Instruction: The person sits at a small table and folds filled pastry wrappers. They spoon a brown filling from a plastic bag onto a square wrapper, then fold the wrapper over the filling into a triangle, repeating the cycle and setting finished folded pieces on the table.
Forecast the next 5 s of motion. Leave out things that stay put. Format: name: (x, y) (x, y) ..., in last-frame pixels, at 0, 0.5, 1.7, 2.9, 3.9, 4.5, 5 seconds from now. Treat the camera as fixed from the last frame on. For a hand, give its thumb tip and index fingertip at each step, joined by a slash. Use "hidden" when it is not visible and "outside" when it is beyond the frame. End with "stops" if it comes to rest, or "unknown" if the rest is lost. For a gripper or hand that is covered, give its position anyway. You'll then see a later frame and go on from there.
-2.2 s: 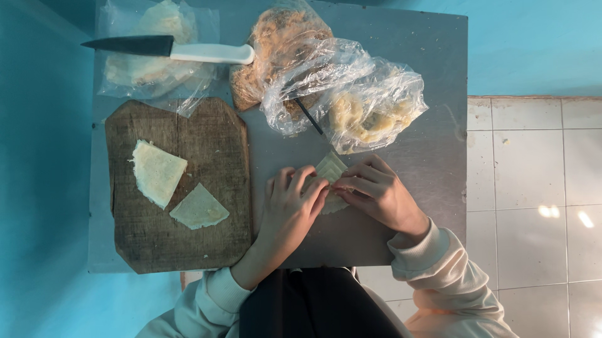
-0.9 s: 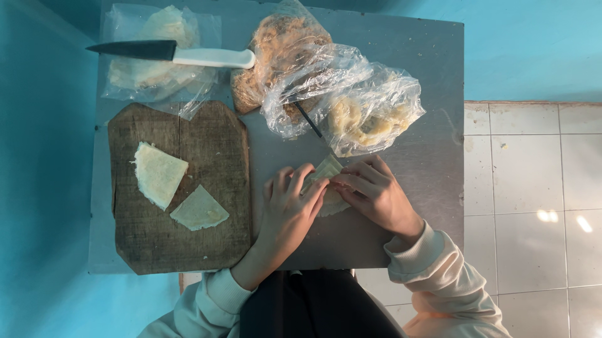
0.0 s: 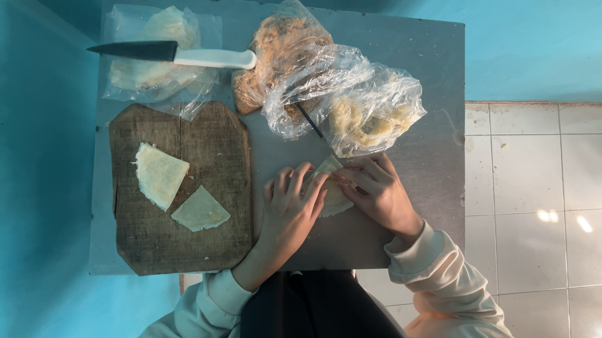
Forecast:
small rolled pastry wrapper: (330, 174) (330, 169) (352, 167) hidden hidden hidden hidden
small black spoon: (314, 127) (314, 127) (314, 127) (314, 127) (314, 127) (308, 121) (317, 80)
left hand: (323, 193)/(324, 171) (321, 192)/(320, 167) (318, 196)/(318, 180) (323, 222)/(340, 217) (319, 223)/(310, 204) (310, 209)/(298, 205) (311, 208)/(304, 196)
right hand: (342, 187)/(338, 171) (342, 183)/(335, 168) (365, 177)/(364, 163) (361, 227)/(359, 205) (380, 241)/(381, 231) (308, 137)/(305, 106) (315, 91)/(306, 74)

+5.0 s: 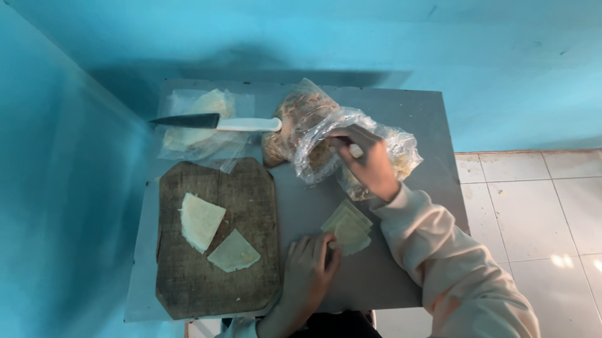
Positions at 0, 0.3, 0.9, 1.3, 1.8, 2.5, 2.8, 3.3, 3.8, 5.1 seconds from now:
small black spoon: (337, 138) (331, 144) (335, 139) (335, 142) (352, 148) (374, 233) (371, 240) (369, 248) (370, 251) (383, 202)
left hand: (339, 249)/(332, 238) (339, 251)/(336, 239) (344, 255)/(338, 240) (340, 249)/(336, 243) (327, 252)/(332, 237) (335, 253)/(333, 246) (338, 254)/(334, 249) (339, 255)/(335, 250) (337, 257)/(335, 251) (332, 258)/(334, 248)
right hand: (337, 146)/(330, 134) (339, 147)/(332, 141) (343, 141)/(337, 136) (349, 139)/(341, 137) (373, 147)/(364, 144) (402, 237)/(392, 234) (399, 250)/(390, 247) (394, 266)/(387, 262) (396, 270)/(388, 266) (406, 219)/(402, 216)

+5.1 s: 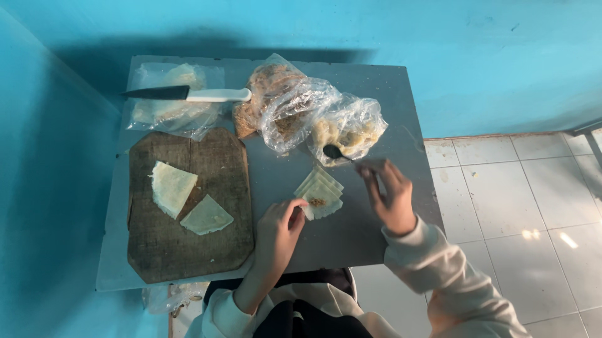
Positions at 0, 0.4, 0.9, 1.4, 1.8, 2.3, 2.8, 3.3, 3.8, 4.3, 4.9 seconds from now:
small black spoon: (349, 159) (310, 119) (302, 113) (319, 118) (346, 188) (340, 201) (345, 202) (339, 204) (348, 174) (302, 117) (332, 138)
right hand: (369, 169)/(364, 165) (317, 126)/(312, 115) (314, 116)/(309, 109) (340, 117)/(334, 114) (372, 189)/(363, 186) (369, 212)/(359, 206) (371, 209)/(364, 205) (366, 216)/(359, 210) (376, 186)/(369, 183) (308, 124)/(305, 114) (360, 140)/(352, 140)

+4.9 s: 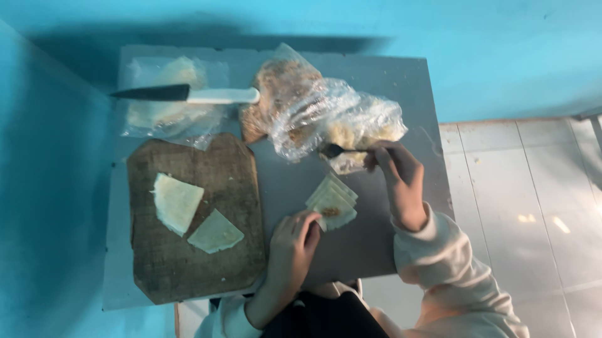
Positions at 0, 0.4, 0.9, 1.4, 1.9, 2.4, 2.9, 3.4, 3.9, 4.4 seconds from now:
small black spoon: (351, 150) (364, 209) (364, 216) (333, 139) (319, 148) stops
left hand: (317, 228)/(317, 215) (320, 226)/(319, 216) (322, 227)/(323, 216) (320, 230)/(323, 218) (316, 230)/(320, 211) (326, 231)/(323, 212) (329, 232)/(333, 219) (326, 237)/(332, 219) (326, 237)/(331, 218) (325, 234)/(336, 216)
right hand: (381, 153)/(372, 153) (390, 219)/(382, 213) (389, 228)/(384, 226) (344, 157)/(341, 141) (363, 187)/(368, 172) (358, 221)/(364, 213) (351, 217)/(357, 209) (348, 223)/(349, 213) (348, 227)/(343, 216) (350, 232)/(346, 221)

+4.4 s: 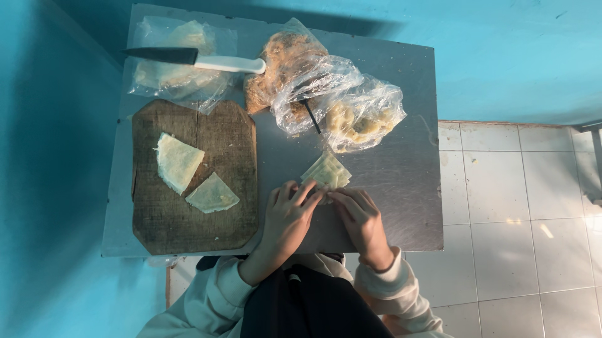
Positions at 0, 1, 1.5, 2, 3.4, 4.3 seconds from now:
left hand: (312, 204)/(324, 187) (323, 198)/(321, 194) (321, 194)/(323, 188) (322, 194)/(319, 186) (320, 191)/(316, 187) (318, 187)/(317, 184)
right hand: (335, 205)/(332, 193) (335, 201)/(333, 189) (334, 197)/(333, 188) (337, 197)/(334, 185) stops

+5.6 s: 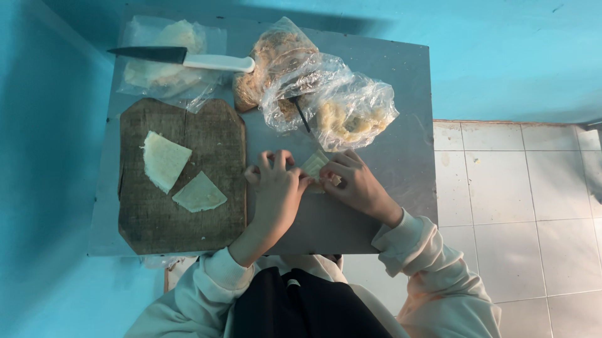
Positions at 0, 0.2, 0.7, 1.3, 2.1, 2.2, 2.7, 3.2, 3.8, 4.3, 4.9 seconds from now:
pale wedge-shaped pastry wrapper: (315, 175) (316, 174) (316, 172) (316, 171) (317, 169) (317, 168) (318, 167) (319, 165) (318, 165) (318, 161) (320, 160)
left hand: (310, 180)/(301, 179) (312, 179)/(300, 177) (310, 176)/(305, 170) (310, 177)/(305, 173) (310, 174)/(307, 168) (312, 177)/(307, 170) (311, 176)/(311, 167) (313, 176)/(313, 165) (312, 171)/(312, 160) stops
right hand: (326, 185)/(325, 176) (325, 179)/(327, 172) (326, 180)/(324, 172) (325, 178)/(327, 170) (327, 181)/(324, 172) (325, 182)/(324, 171) (326, 179)/(324, 166) (327, 179)/(325, 165) (327, 174)/(325, 162) stops

